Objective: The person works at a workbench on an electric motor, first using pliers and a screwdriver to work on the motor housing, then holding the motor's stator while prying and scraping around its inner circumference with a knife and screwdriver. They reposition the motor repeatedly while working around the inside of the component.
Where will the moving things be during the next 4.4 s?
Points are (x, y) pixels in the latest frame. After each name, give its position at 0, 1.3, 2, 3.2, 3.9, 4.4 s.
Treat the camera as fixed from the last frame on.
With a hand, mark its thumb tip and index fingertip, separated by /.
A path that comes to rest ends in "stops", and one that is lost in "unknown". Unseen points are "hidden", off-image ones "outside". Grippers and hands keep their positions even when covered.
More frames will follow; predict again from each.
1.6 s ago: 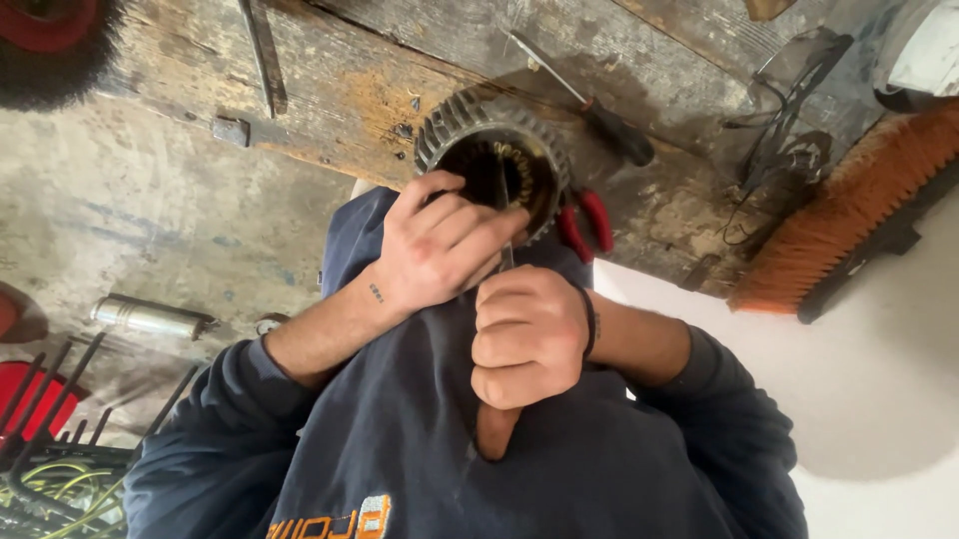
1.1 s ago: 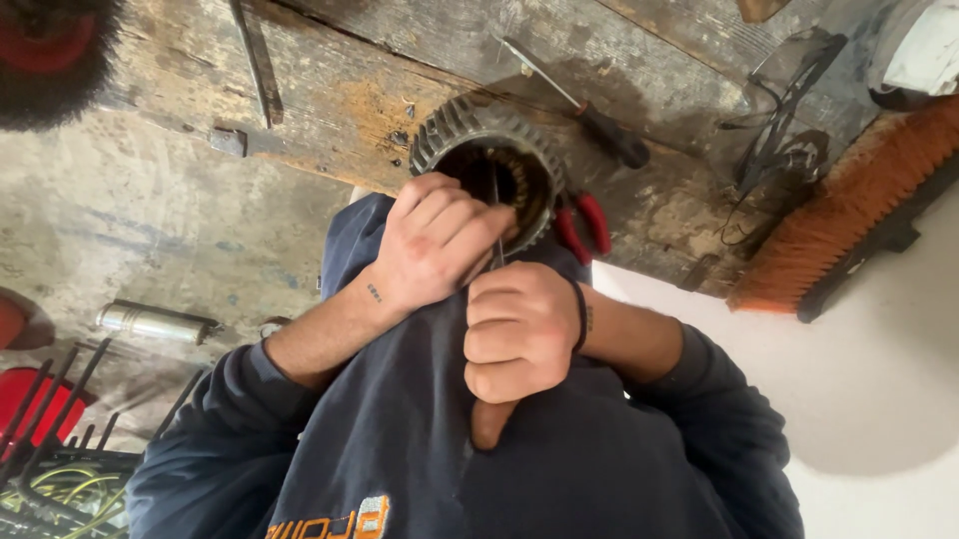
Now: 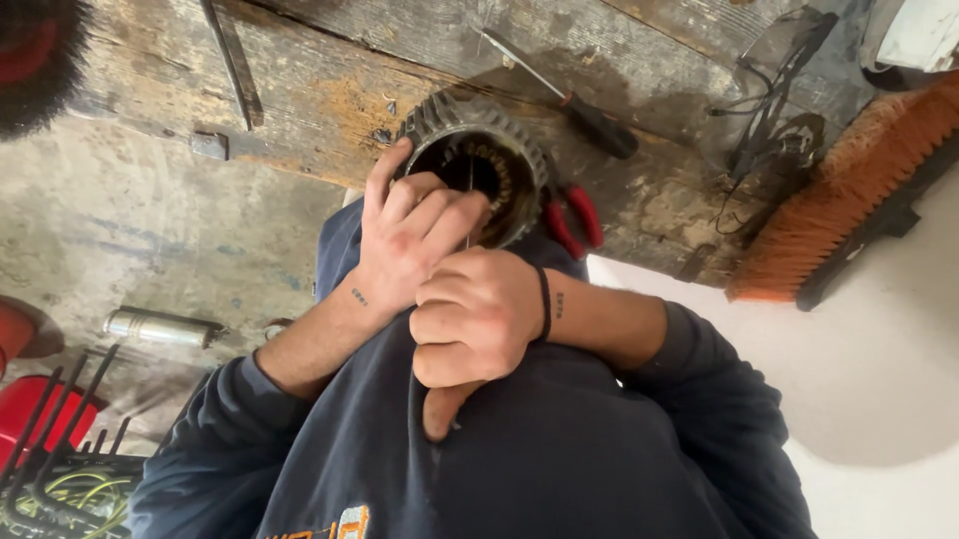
finned motor stator housing: (470, 168) (470, 169) (451, 172) (461, 186) (462, 183) (452, 193)
black-handled knife: (469, 240) (472, 228) hidden (464, 238) (467, 235) (476, 218)
left hand: (471, 224)/(479, 195) (470, 223)/(479, 195) (482, 212)/(483, 178) (467, 213)/(467, 197) (460, 205)/(445, 207) (461, 199)/(443, 200)
right hand: (423, 440)/(461, 349) (425, 439)/(459, 341) (412, 370)/(452, 328) (376, 391)/(410, 343) (396, 398)/(431, 340) (367, 352)/(381, 319)

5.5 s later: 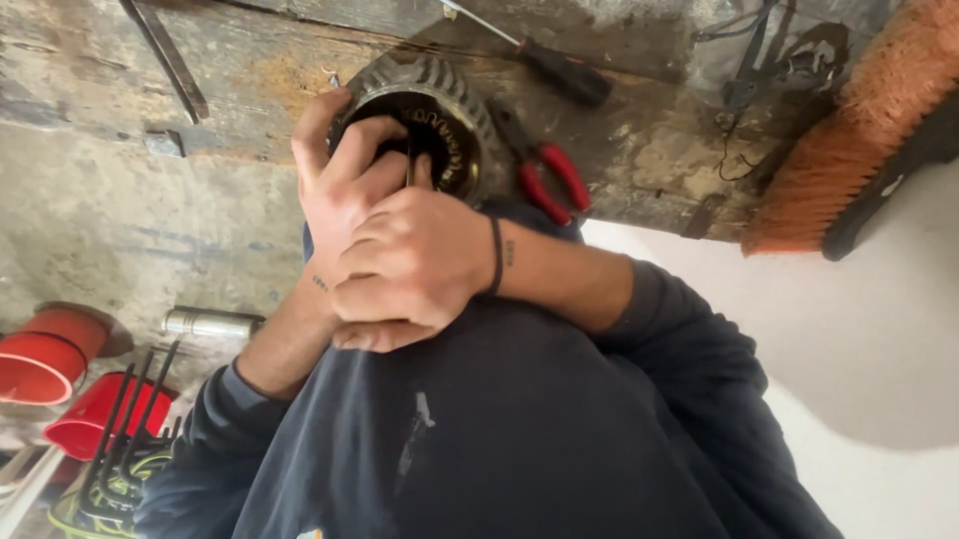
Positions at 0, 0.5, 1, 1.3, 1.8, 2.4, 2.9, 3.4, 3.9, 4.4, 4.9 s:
finned motor stator housing: (412, 135) (431, 129) (430, 116) (414, 127) (423, 140) (410, 143) (420, 151) (414, 150) (438, 158) (450, 160) (437, 156)
black-handled knife: (409, 177) (425, 188) (443, 201) (447, 218) (438, 209) (428, 226) (433, 223) (449, 231) (676, 173) (692, 162) (689, 141)
left hand: (419, 154)/(406, 164) (419, 182)/(408, 171) (457, 193)/(424, 174) (466, 212)/(438, 199) (456, 192)/(429, 201) (455, 220)/(429, 226) (460, 209)/(429, 225) (450, 227)/(432, 224) (407, 129)/(402, 130) (427, 130)/(410, 133) (424, 133)/(393, 133)
right hand: (337, 340)/(358, 303) (370, 324)/(405, 286) (374, 385)/(422, 329) (361, 444)/(407, 373) (372, 401)/(419, 336) (367, 443)/(414, 369) (373, 414)/(421, 346) (398, 461)/(434, 375) (719, 279)/(719, 255) (683, 211)/(692, 192) (569, 189)/(570, 181)

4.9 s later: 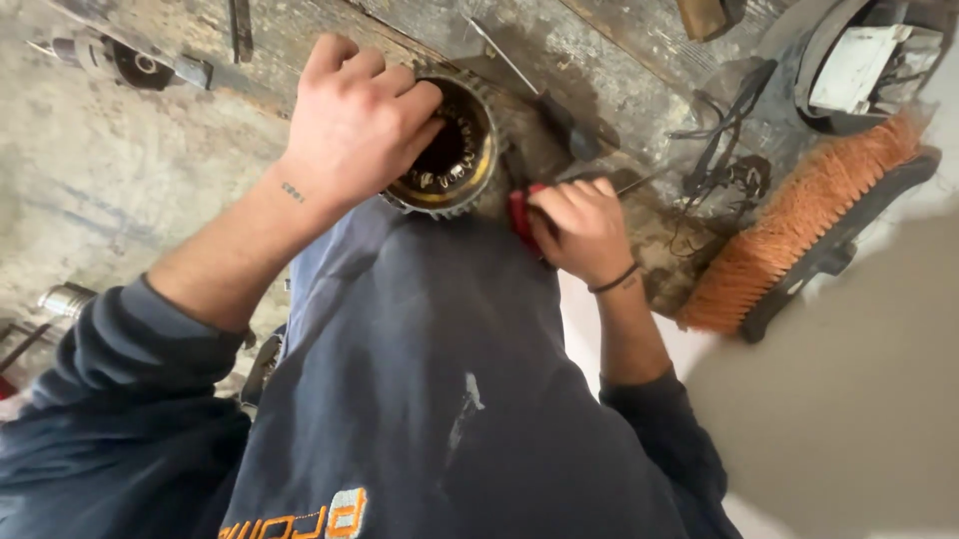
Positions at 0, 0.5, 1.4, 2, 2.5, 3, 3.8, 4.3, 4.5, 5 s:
finned motor stator housing: (442, 145) (441, 147) (443, 147) (423, 173) (399, 209) (394, 207) (395, 207) (392, 211) (402, 204) (406, 199)
black-handled knife: (626, 189) (626, 186) (584, 248) (554, 291) stops
red-handled pliers: (523, 204) (523, 204) (564, 214) (589, 221) (484, 134) (434, 142) (436, 170) (464, 180) (479, 143) (488, 189)
left hand: (435, 123)/(409, 114) (419, 105)/(407, 115) (417, 132)/(416, 115) (397, 147)/(397, 131) (398, 131)/(442, 118) (408, 156)/(408, 109) (412, 172)/(405, 137) (413, 182)/(411, 147) (398, 176)/(409, 135) (381, 173)/(415, 128)
right hand: (531, 209)/(534, 201) (511, 239)/(555, 186) (556, 239)/(583, 189) (600, 243)/(633, 199) (463, 155)/(454, 30) (432, 180)/(367, 58) (428, 203)/(362, 133) (425, 204)/(389, 184) (438, 165)/(421, 140) (440, 193)/(431, 192)

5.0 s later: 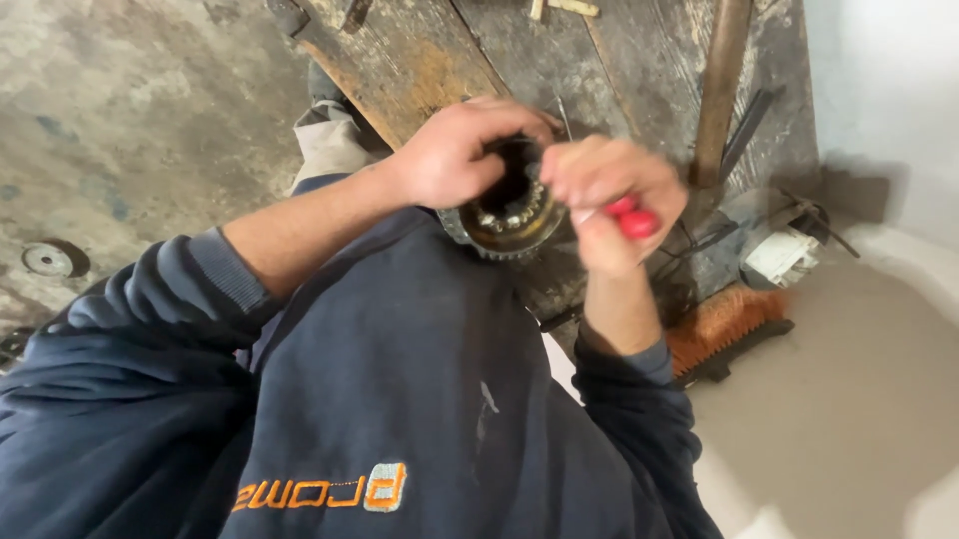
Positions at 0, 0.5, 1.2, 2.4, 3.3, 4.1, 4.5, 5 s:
finned motor stator housing: (503, 195) (514, 200) (512, 182) (489, 199) (407, 119) (457, 136) (496, 163) (504, 148)
black-handled knife: (562, 319) (562, 319) (562, 319) (562, 319) (562, 319) (583, 322) (568, 284) (521, 235)
red-handled pliers: (617, 210) (605, 253) (687, 216) (616, 259) (608, 206) stops
left hand: (487, 164)/(541, 138) (504, 162)/(555, 146) (542, 224)/(577, 195) (510, 141)/(533, 144) (370, 83)/(377, 34) (443, 100)/(464, 87) (488, 131)/(502, 120) (464, 118)/(477, 107)
right hand: (578, 199)/(590, 196) (567, 235)/(576, 237) (748, 228)/(784, 197) (628, 288)/(659, 285) (542, 281)/(582, 269) (562, 339)/(574, 323) (538, 314)/(547, 297) (514, 281)/(536, 253)

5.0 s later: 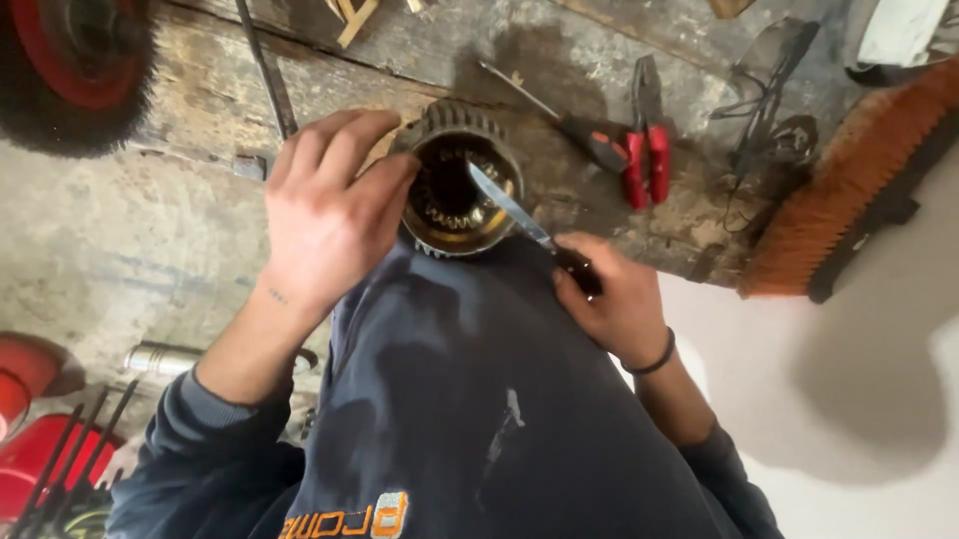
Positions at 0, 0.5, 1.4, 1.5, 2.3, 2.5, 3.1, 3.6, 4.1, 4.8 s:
finned motor stator housing: (456, 180) (496, 153) (483, 151) (482, 149) (488, 149) (488, 150) (484, 153) (483, 149) (488, 148) (479, 144)
black-handled knife: (536, 232) (544, 203) (496, 193) (494, 190) (510, 191) (509, 190) (494, 156) (481, 125) (501, 179) (534, 184)
left hand: (405, 179)/(408, 164) (486, 235)/(472, 152) (487, 236)/(472, 154) (488, 235)/(472, 153) (486, 235)/(479, 153) (484, 237)/(476, 155) (484, 234)/(474, 147) (486, 234)/(475, 148) (486, 230)/(482, 151) (477, 227)/(506, 174)
right hand: (557, 274)/(563, 239) (555, 262)/(558, 230) (532, 245)/(536, 211) (535, 242)/(535, 209) (546, 252)/(543, 216) (545, 249)/(540, 215) (544, 227)/(536, 203) (522, 169)/(530, 171) (523, 218)/(524, 209) (536, 244)/(542, 223)

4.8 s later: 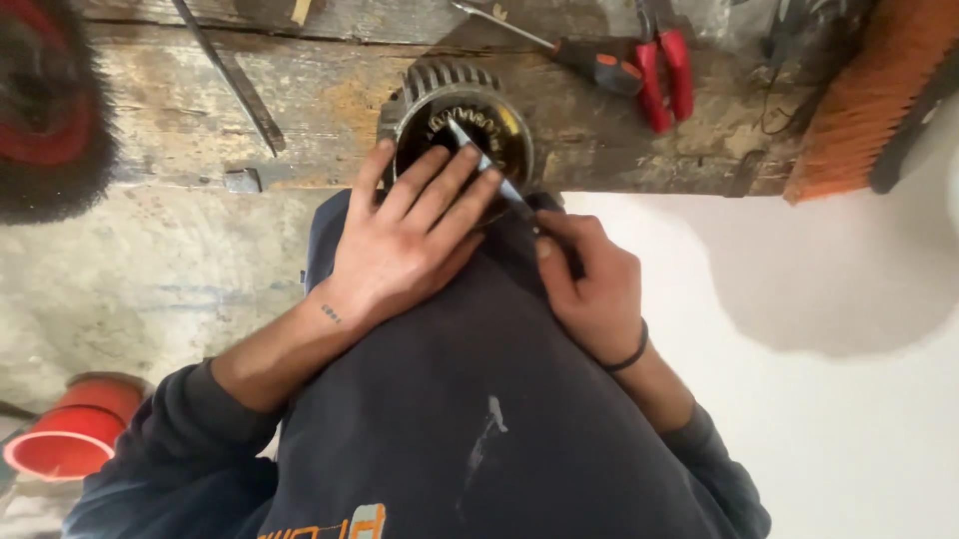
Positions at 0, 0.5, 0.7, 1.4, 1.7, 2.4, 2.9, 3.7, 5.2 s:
black-handled knife: (512, 195) (515, 204) (512, 202) (507, 209) (476, 200) (491, 216) (496, 219) (462, 202) (505, 211)
left hand: (475, 232)/(491, 173) (478, 235)/(495, 174) (476, 236)/(492, 177) (479, 233)/(481, 159) (476, 226)/(465, 149) (470, 233)/(477, 161) (473, 230)/(482, 162) (471, 233)/(459, 148) (465, 238)/(478, 165)
right hand: (543, 240)/(546, 215) (545, 247)/(549, 223) (543, 245)/(546, 222) (533, 253)/(519, 220) (496, 249)/(492, 213) (519, 281)/(495, 228) (519, 282)/(503, 236) (469, 282)/(460, 211) (512, 290)/(510, 230)

